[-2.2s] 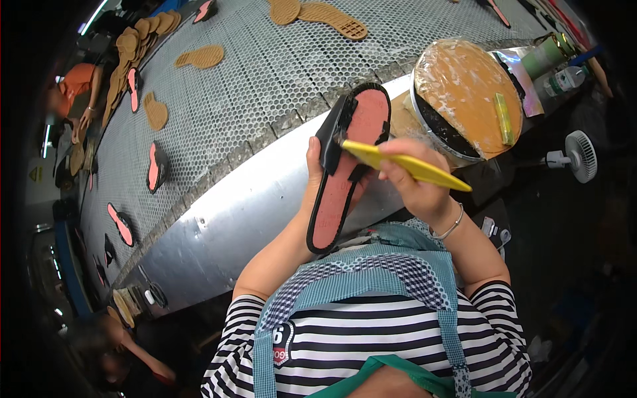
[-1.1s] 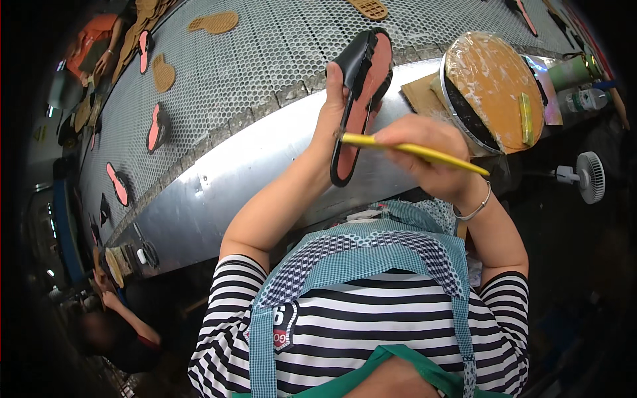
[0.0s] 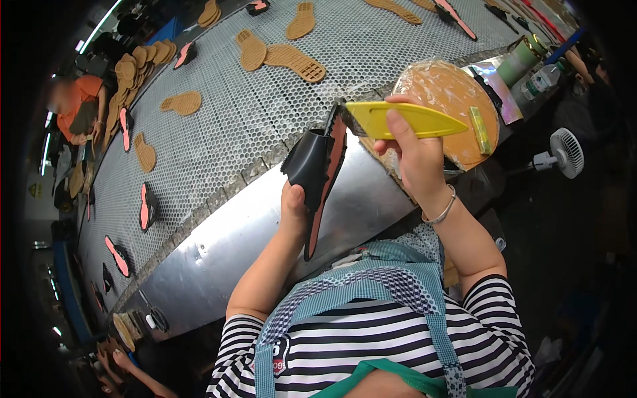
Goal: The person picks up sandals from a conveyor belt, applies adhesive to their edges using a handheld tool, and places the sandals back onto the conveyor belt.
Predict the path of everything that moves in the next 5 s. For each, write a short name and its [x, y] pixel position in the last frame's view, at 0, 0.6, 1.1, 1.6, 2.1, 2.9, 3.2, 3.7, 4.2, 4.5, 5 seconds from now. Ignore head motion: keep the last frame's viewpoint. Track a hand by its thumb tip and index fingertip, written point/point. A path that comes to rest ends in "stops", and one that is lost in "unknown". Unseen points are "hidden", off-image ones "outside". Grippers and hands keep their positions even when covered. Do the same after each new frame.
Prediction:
black sandal with pink underside: [320, 177] [337, 174] [268, 130] [267, 157] [348, 158] [361, 150] [360, 145] [356, 143] [381, 157] [382, 153] [392, 149]
yellow glue brush: [402, 119] [420, 116] [454, 125] [475, 142] [411, 172] [414, 166] [408, 187] [439, 146] [437, 98] [431, 148] [449, 92]
left hand: [295, 186]/[317, 158] [313, 191]/[328, 160] [257, 163]/[280, 141] [234, 154]/[248, 148] [308, 144]/[331, 151] [326, 129]/[346, 140] [333, 113]/[349, 128] [330, 125]/[344, 144] [365, 155]/[360, 177] [365, 150]/[360, 171] [376, 162]/[366, 174]
right hand: [394, 112]/[388, 99] [411, 109]/[404, 99] [441, 128]/[436, 117] [466, 139]/[463, 132] [407, 162]/[401, 149] [400, 171]/[395, 157] [392, 191]/[384, 181] [423, 149]/[416, 139] [428, 93]/[422, 84] [419, 147]/[414, 135] [443, 88]/[436, 82]

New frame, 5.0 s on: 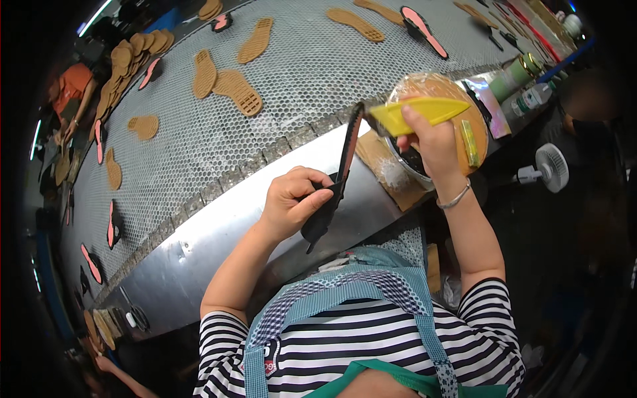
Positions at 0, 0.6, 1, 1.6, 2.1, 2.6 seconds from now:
black sandal with pink underside: [336, 184] [165, 175] [164, 168] [162, 174] stops
yellow glue brush: [416, 114] [461, 146] [465, 152] [476, 152] [473, 154] [472, 156]
left hand: [325, 192]/[314, 204] [157, 181]/[154, 178] [160, 164]/[157, 159] [283, 149]/[276, 132] unknown
right hand: [408, 110]/[402, 103] [459, 141]/[454, 130] [459, 148]/[461, 137] [468, 147]/[471, 135] [465, 149]/[468, 136] [463, 150]/[467, 139]

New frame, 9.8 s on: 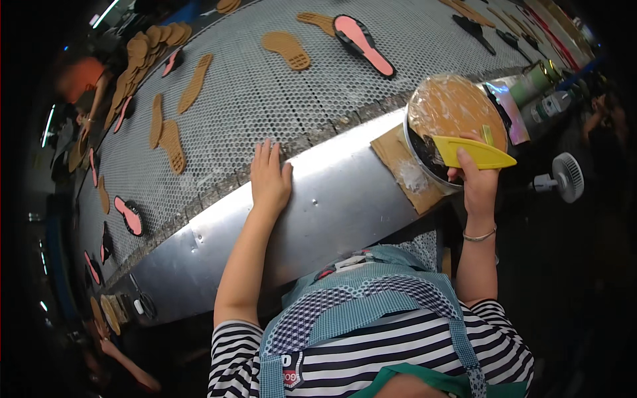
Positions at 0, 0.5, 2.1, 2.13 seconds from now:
left hand: [287, 161]/[275, 141] [376, 201]/[368, 165] [396, 228]/[405, 208] [396, 228]/[405, 209]

